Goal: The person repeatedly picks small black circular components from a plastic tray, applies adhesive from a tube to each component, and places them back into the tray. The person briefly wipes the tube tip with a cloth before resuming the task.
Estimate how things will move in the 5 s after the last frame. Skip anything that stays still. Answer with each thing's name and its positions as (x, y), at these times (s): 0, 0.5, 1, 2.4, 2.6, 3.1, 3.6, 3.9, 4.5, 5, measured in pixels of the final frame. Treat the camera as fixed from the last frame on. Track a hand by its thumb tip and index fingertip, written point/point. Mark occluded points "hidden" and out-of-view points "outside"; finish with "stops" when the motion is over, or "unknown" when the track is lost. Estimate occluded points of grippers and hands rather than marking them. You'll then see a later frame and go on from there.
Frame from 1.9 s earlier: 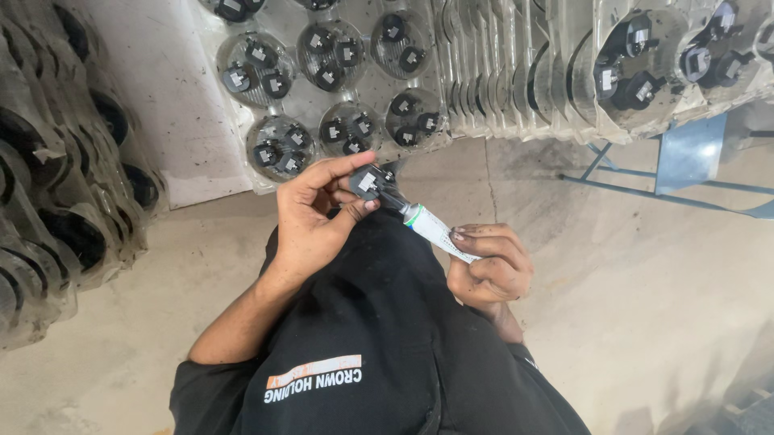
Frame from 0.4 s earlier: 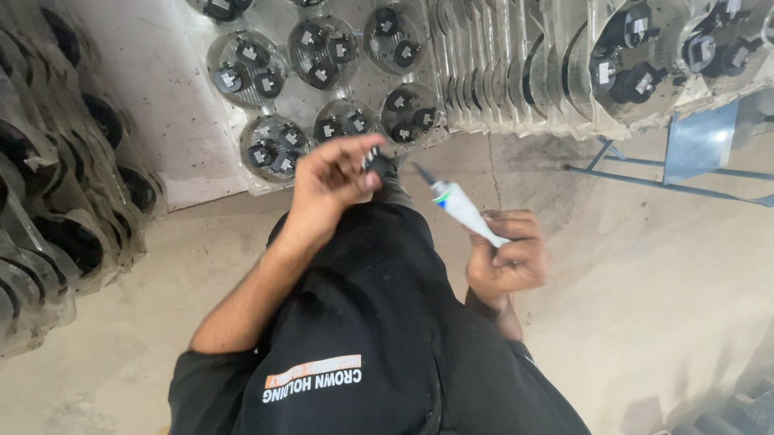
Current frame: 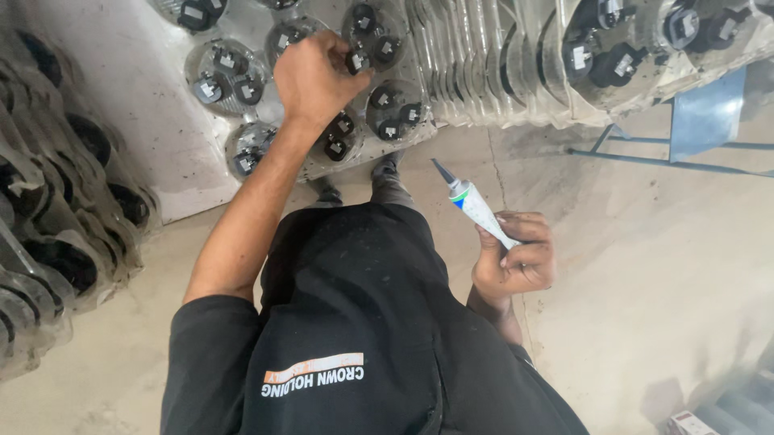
white adhesive tube: (476, 210) (476, 204) (487, 200) (427, 219) (422, 224) (423, 230) (428, 229) stops
small black round component: (364, 19) (364, 19) (358, 27) (337, 177) (341, 185) (345, 190) (351, 190) (367, 202) stops
left hand: (363, 74)/(342, 56) (366, 68)/(335, 64) (334, 41)/(365, 28) (347, 189)/(341, 148) (345, 201)/(347, 156) (353, 207)/(351, 160) (364, 207)/(356, 161) (368, 216)/(377, 179) (357, 213)/(376, 183) (355, 206)/(383, 185)
right hand: (482, 220)/(509, 255) (483, 215)/(510, 252) (495, 211)/(520, 248) (440, 216)/(474, 251) (447, 224)/(471, 257) (447, 229)/(472, 265) (450, 232)/(473, 265) (456, 232)/(475, 268) (455, 237)/(477, 271) (458, 234)/(483, 270)

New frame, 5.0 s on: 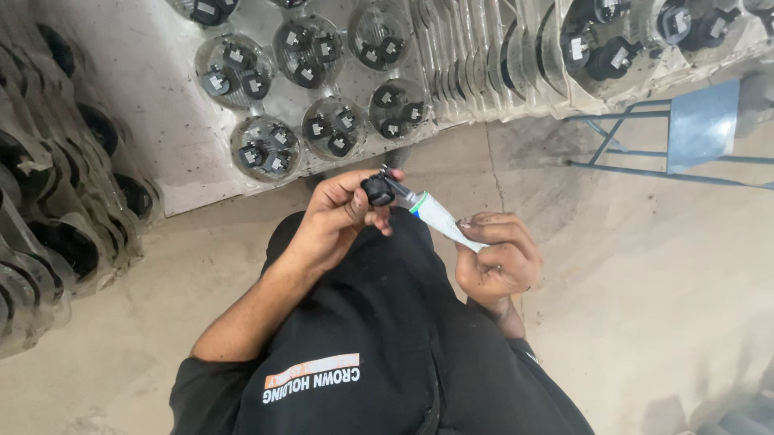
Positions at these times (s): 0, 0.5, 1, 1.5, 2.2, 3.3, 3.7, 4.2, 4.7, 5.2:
white adhesive tube: (439, 219) (474, 219) (507, 226) (586, 254) (639, 239) (680, 99) (671, 83) (661, 67) (672, 60) (712, 47)
small black round component: (379, 188) (353, 15) (351, 34) hidden hidden hidden hidden hidden hidden hidden
stained orange cloth: hidden hidden hidden hidden (650, 57) (637, 36) (636, 31) (654, 32) (667, 27) (715, 18)
left hand: (363, 195)/(390, 176) (346, 37)/outside (332, 28)/(330, 26) (425, 150)/(416, 146) (580, 118)/(588, 110) (604, 49)/(601, 34) (608, 62)/(608, 51) (616, 62)/(619, 45) (623, 54)/(637, 36) (666, 39)/(675, 30)
right hand: (463, 226)/(488, 262) (482, 228)/(507, 266) (512, 236)/(532, 275) (592, 265)/(606, 300) (638, 251)/(656, 281) (680, 108)/(705, 118) (672, 91)/(696, 97) (664, 71)/(681, 81) (673, 65)/(696, 63) (755, 48)/(733, 40)

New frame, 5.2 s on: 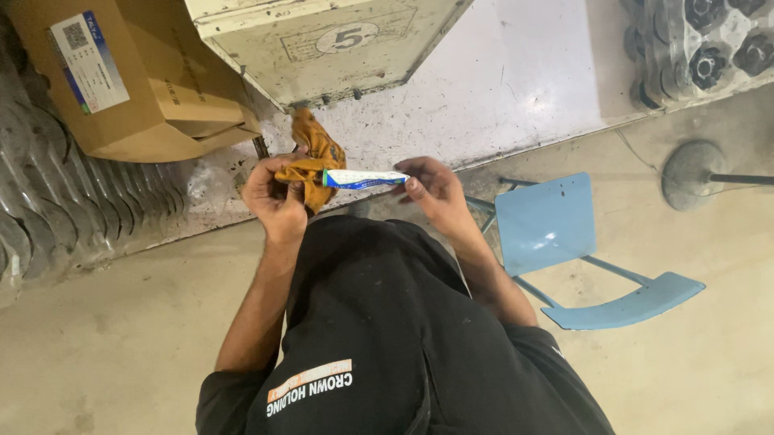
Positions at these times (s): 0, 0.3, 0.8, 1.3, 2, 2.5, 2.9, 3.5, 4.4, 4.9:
white adhesive tube: (359, 179) (365, 187) (365, 183) (347, 207) (356, 203) (348, 218) (349, 218) (348, 221) (348, 231) (351, 234)
stained orange cloth: (312, 161) (316, 154) (303, 164) (293, 171) (314, 172) (316, 175) (317, 180) (318, 183) (324, 199) (324, 200)
left hand: (299, 171)/(293, 166) (306, 172)/(298, 171) (296, 194)/(302, 177) (290, 183)/(291, 170) (309, 176)/(308, 162) (307, 174)/(306, 162) (309, 178)/(308, 168) (310, 181)/(313, 175) (313, 188)/(312, 179) (316, 193)/(316, 187)
right hand: (407, 182)/(400, 167) (403, 193)/(400, 173) (405, 181)/(414, 172) (362, 237)/(361, 211) (386, 204)/(384, 210) (363, 241)/(362, 240) (373, 223)/(365, 234) (358, 245)/(356, 242) (359, 255)/(356, 252) (360, 252)/(355, 255)

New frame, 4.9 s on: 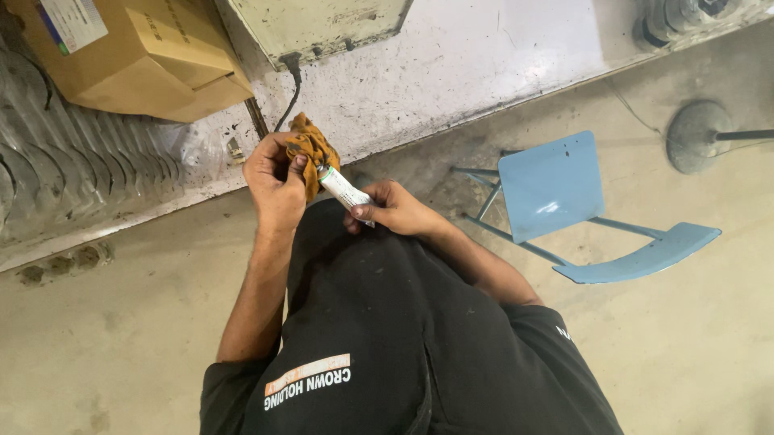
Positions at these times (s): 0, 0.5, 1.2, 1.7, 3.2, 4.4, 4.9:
white adhesive tube: (345, 192) (338, 191) (335, 193) (337, 190) (326, 192) (313, 187) (315, 194)
stained orange cloth: (312, 150) (298, 155) (298, 161) (300, 167) (292, 155) (285, 132) (291, 140)
left hand: (305, 149)/(304, 141) (288, 148)/(288, 142) (283, 156)/(284, 148) (285, 155)/(288, 148) (274, 136)/(277, 132) (264, 117)/(268, 111) (269, 112)/(281, 120)
right hand: (355, 212)/(351, 216) (355, 209)/(350, 206) (358, 198)/(346, 208) (357, 190)/(346, 208) (341, 226)/(338, 207) (346, 222)/(333, 221) (348, 232)/(327, 229)

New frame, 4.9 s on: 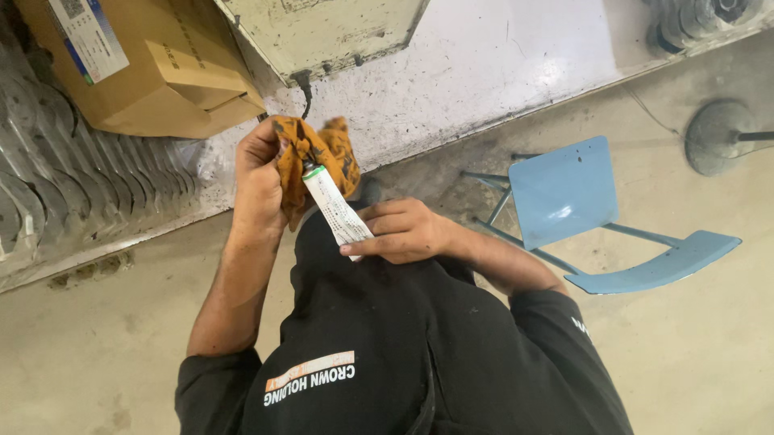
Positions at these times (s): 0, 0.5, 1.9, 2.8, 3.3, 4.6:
white adhesive tube: (335, 209) (339, 228) (359, 159) (363, 146) (285, 205) (402, 143)
stained orange cloth: (314, 161) (321, 172) (317, 143) (319, 109) (318, 131) (346, 111)
left hand: (290, 131)/(302, 138) (300, 143)/(313, 152) (304, 159)/(305, 144) (321, 123)/(263, 81) (253, 219)/(232, 202) (361, 126)/(362, 119)
right hand: (366, 246)/(347, 244) (353, 260)/(335, 265) (364, 167)/(362, 148) (377, 150)/(365, 140) (299, 193)/(283, 200) (405, 138)/(402, 130)

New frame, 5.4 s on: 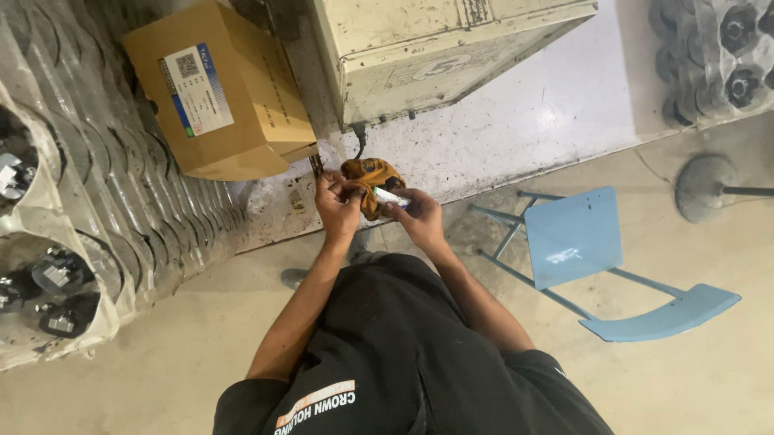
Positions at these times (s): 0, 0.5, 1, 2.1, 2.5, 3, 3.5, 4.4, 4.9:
white adhesive tube: (388, 197) (394, 198) (424, 186) (95, 326) (16, 333) (18, 305) (34, 313) outside outside
stained orange cloth: (373, 182) (368, 189) (348, 202) (211, 282) hidden hidden hidden hidden hidden
left hand: (364, 183)/(343, 171) (357, 188)/(347, 171) (334, 205)/(332, 164) (14, 366)/outside outside outside outside outside outside
right hand: (386, 201)/(390, 188) (397, 205)/(402, 188) (432, 193)/(429, 181) (101, 324)/(95, 311) (27, 329)/(19, 318) (30, 309)/(27, 289) (37, 328)/(47, 303) outside outside

